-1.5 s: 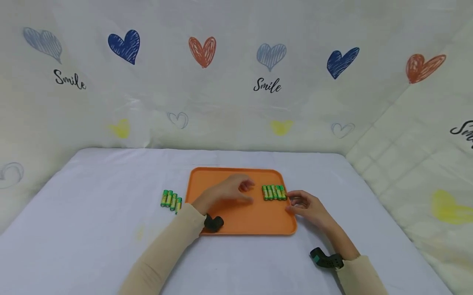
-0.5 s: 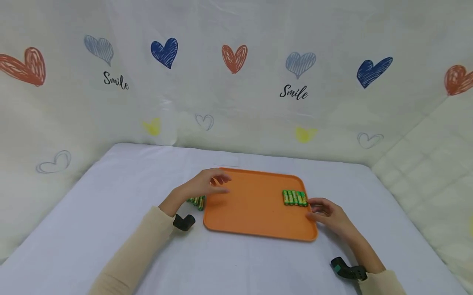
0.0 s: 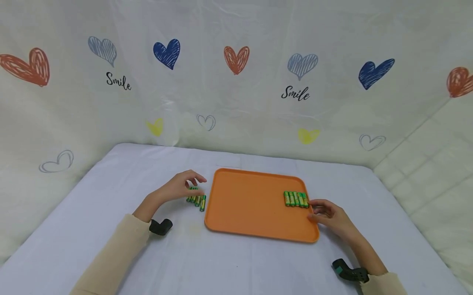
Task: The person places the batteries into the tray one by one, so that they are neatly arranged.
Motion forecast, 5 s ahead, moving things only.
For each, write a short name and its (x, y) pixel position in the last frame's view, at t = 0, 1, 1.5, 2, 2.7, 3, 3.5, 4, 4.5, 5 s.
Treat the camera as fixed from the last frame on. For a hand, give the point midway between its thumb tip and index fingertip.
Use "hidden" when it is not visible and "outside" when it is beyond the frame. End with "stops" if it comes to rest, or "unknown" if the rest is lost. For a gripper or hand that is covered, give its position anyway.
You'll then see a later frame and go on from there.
green AA battery: (189, 195) (190, 194) (190, 192) (201, 185) (227, 181) (237, 182) (258, 183) (276, 190) (283, 198) (283, 198)
left hand: (210, 188) (197, 196) (197, 194) (208, 187) (234, 184) (245, 185) (266, 186) (284, 194) (293, 202) (293, 202)

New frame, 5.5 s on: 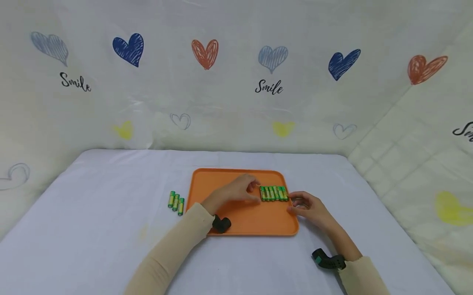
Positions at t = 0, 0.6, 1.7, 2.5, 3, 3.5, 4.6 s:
green AA battery: (171, 199) (171, 199) (171, 199) (171, 199) (171, 199) (172, 195) (205, 188)
left hand: (267, 194) (255, 198) (207, 194) (180, 195) (179, 200) (181, 196) (213, 189)

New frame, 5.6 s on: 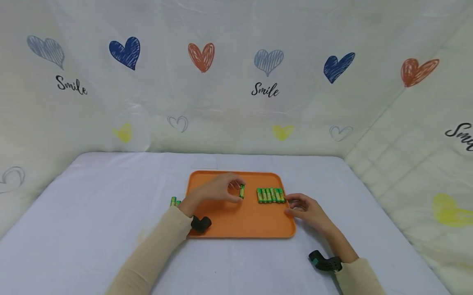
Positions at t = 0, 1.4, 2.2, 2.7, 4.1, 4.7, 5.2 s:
green AA battery: (242, 191) (255, 196) stops
green AA battery: (173, 202) (173, 202) (173, 202) (173, 202) (180, 195) (208, 187) (230, 191)
left hand: (249, 194) (257, 194) (217, 193) (188, 197) (189, 196) (216, 188) (238, 193)

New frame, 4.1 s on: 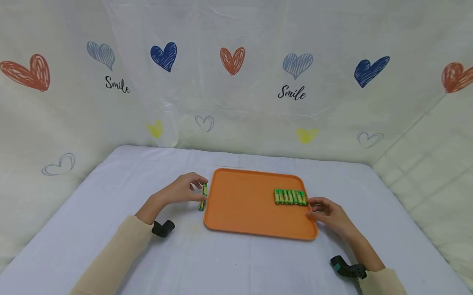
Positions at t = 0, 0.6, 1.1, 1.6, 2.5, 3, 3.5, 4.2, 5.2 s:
green AA battery: (205, 189) (232, 184) (253, 189) (267, 193) (272, 196) stops
left hand: (213, 192) (239, 186) (261, 193) (275, 197) (279, 197) (265, 193) (245, 189) (212, 200) (210, 204)

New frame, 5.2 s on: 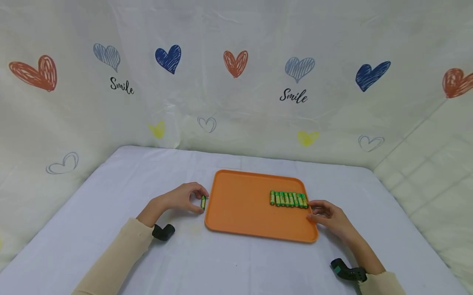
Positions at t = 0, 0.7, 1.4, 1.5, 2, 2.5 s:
green AA battery: (203, 202) (213, 194) (239, 192) (239, 192) (246, 189) (264, 195)
left hand: (211, 205) (220, 196) (247, 194) (247, 194) (253, 192) (271, 199)

